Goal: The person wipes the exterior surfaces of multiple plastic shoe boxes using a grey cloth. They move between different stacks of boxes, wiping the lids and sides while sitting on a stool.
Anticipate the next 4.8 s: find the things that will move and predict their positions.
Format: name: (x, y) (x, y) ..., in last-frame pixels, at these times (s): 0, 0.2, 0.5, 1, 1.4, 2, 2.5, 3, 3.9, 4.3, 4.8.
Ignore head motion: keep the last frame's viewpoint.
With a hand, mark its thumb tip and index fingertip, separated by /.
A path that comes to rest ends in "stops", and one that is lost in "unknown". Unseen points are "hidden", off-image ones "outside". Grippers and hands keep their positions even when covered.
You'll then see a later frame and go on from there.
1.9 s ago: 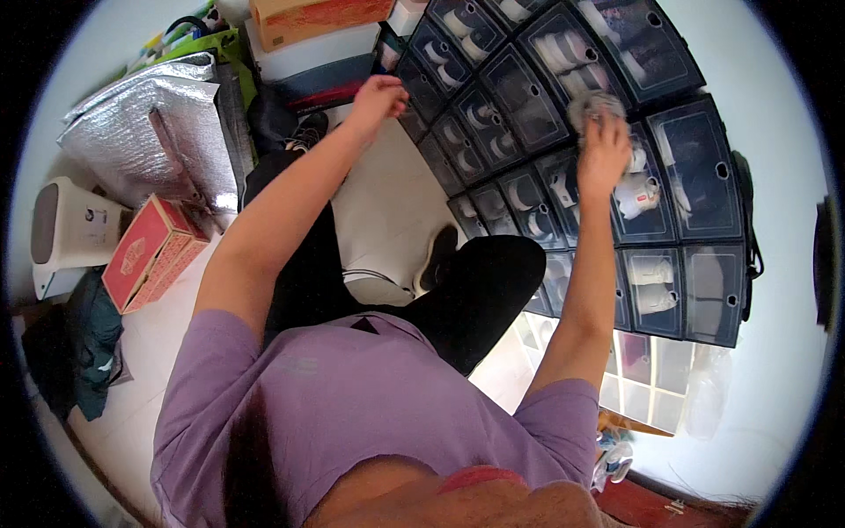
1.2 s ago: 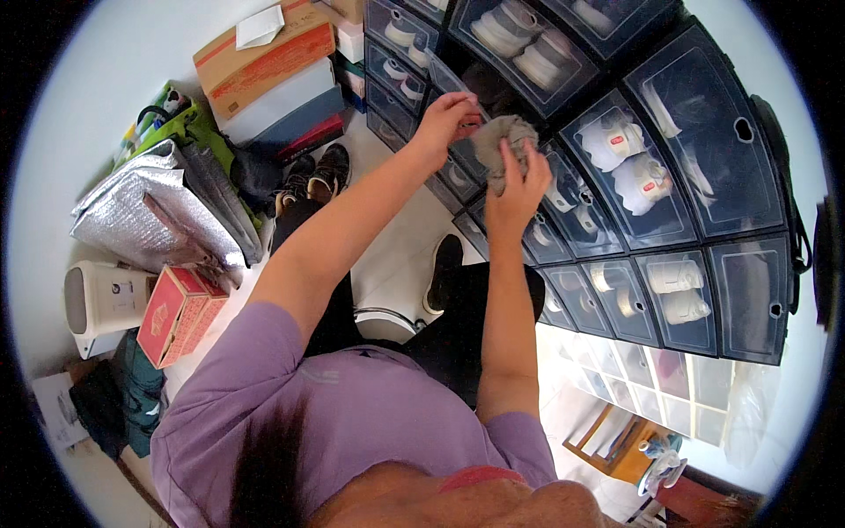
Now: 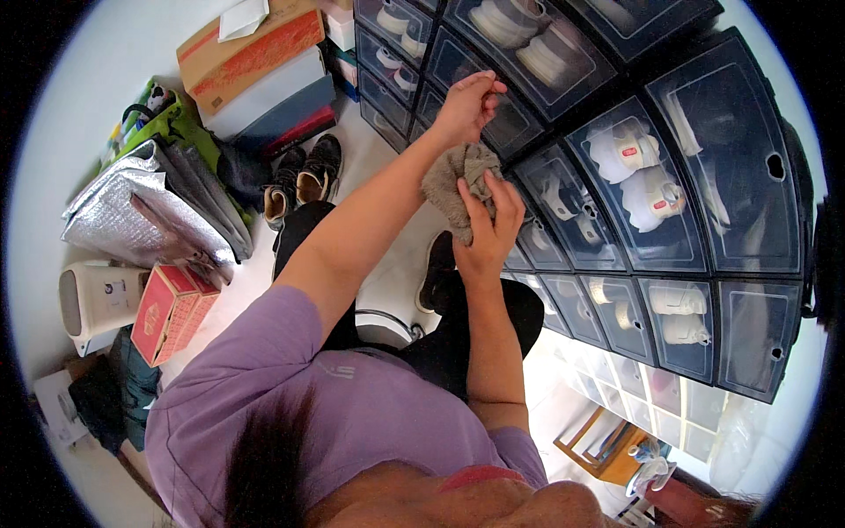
grey cloth: (459, 182) (466, 183) (464, 184) (466, 184) (474, 177) (539, 72) (458, 25) (461, 2) (513, 157) (442, 84) (443, 127)
left hand: (488, 72)/(496, 81) (493, 75)/(500, 88) (498, 77)/(501, 83) (498, 78)/(501, 81) (489, 90)/(489, 77) (391, 164)/(399, 154) (390, 153)/(395, 142) (399, 154)/(403, 143) (391, 150)/(397, 140) stops
right hand: (460, 214)/(459, 185) (460, 210)/(464, 183) (468, 218)/(464, 184) (468, 218)/(467, 185) (472, 210)/(474, 176) (543, 113)/(532, 81) (466, 46)/(450, 26) (474, 23)/(449, 0) (511, 184)/(507, 173) (436, 103)/(429, 92) (442, 149)/(434, 137)

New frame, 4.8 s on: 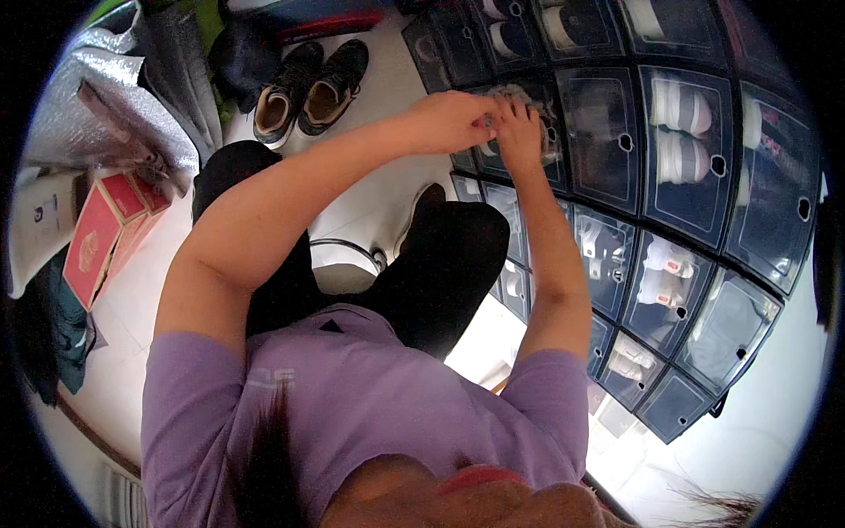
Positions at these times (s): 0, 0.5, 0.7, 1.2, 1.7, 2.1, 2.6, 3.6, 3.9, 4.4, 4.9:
grey cloth: (510, 103) (523, 179) (546, 163) (547, 176) (512, 187) (522, 176) (514, 166) (492, 114) (475, 116) (566, 170) (517, 5)
black sneaker with white sole: (287, 92) (287, 92) (287, 92) (287, 92) (277, 96) (260, 133) (179, 204) (148, 324) stops
black sneaker with white sole: (333, 87) (333, 87) (333, 87) (333, 87) (330, 83) (320, 100) (240, 171) (187, 281) (171, 276) stops
left hand: (492, 133)/(493, 120) (484, 159)/(486, 143) (483, 178)/(483, 163) (352, 21)/(355, 13) (313, 135)/(318, 110) (302, 108)/(292, 94) (217, 219)/(207, 199) (204, 305)/(193, 299) (164, 266)/(157, 255) (462, 178)/(481, 155) (392, 172)/(401, 158)
right hand: (497, 123)/(494, 107) (518, 192)/(517, 176) (534, 183)/(536, 169) (542, 186)/(554, 163) (513, 206)/(523, 177) (518, 190)/(534, 161) (512, 178)/(529, 153) (489, 127)/(502, 106) (478, 132)/(491, 106) (562, 192)/(560, 169) (519, 20)/(515, 3)

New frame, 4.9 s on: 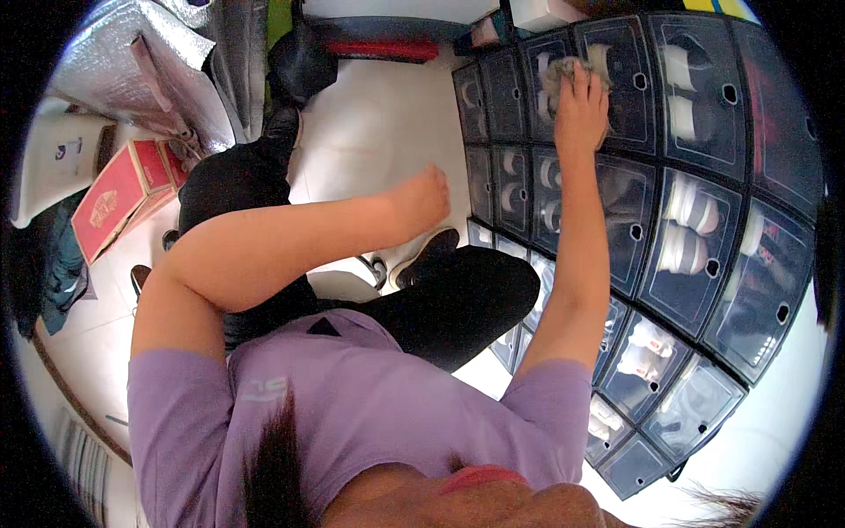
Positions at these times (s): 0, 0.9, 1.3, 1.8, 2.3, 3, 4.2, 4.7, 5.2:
grey cloth: (568, 79) (533, 53) (519, 104) (498, 121) (482, 89) (472, 95) (472, 123) (499, 162) (770, 209)
left hand: (420, 214)/(430, 203) (429, 202)/(434, 191) (433, 213)/(439, 196) (440, 210)/(444, 193) (437, 208)/(440, 192) (422, 224)/(422, 212) (431, 224)/(443, 202) (426, 204)/(435, 194) (428, 159)/(443, 145)
right hand: (566, 95)/(567, 77) (534, 68)/(532, 52) (518, 113)/(516, 100) (489, 125)/(491, 118) (475, 94)/(477, 86) (460, 103)/(459, 94) (452, 125)/(451, 117) (484, 170)/(484, 162) (745, 226)/(780, 203)

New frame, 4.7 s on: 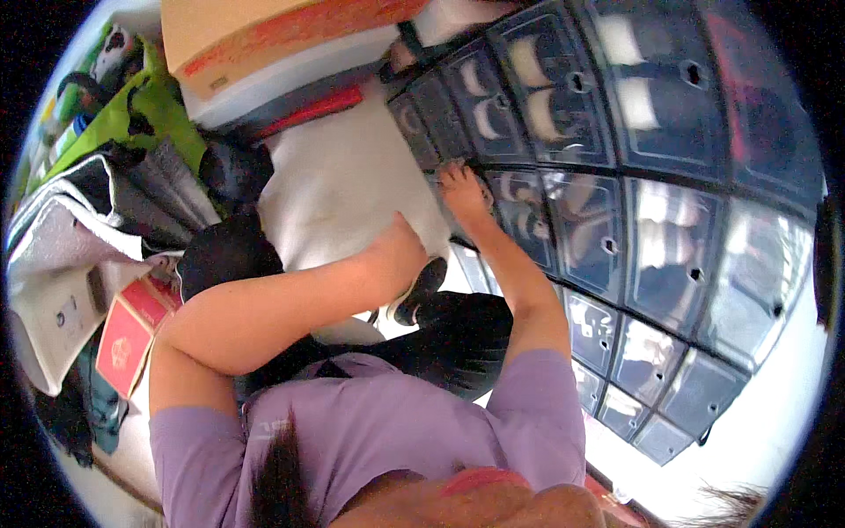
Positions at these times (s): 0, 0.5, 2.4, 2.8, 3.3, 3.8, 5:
grey cloth: (465, 182) (759, 210) (717, 194) (709, 281) (717, 294) (651, 242) (522, 209)
left hand: (398, 271)/(404, 256) (389, 221)/(398, 201) (385, 217)/(398, 194) (359, 207)/(375, 185) (386, 200)/(393, 184) (404, 212)/(411, 192) (158, 326)/(139, 308)
right hand: (452, 195)/(450, 186) (730, 228)/(770, 208) (706, 217)/(714, 180) (694, 305)/(708, 285) (710, 308)/(725, 285) (638, 253)/(646, 231) (520, 229)/(542, 195)

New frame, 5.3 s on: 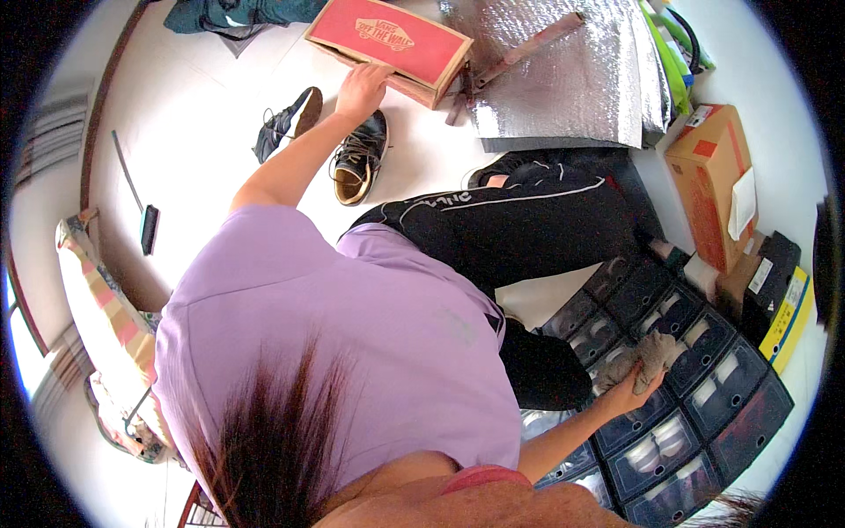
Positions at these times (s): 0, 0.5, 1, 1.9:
grey cloth: (650, 359) (642, 343) (642, 299) (623, 275)
left hand: (382, 82)/(392, 68) (386, 92)/(379, 68) (376, 35)/(373, 21) (351, 59)/(336, 50)
right hand: (642, 363)/(663, 363) (643, 348)/(662, 346) (646, 303)/(662, 299) (628, 275)/(642, 272)

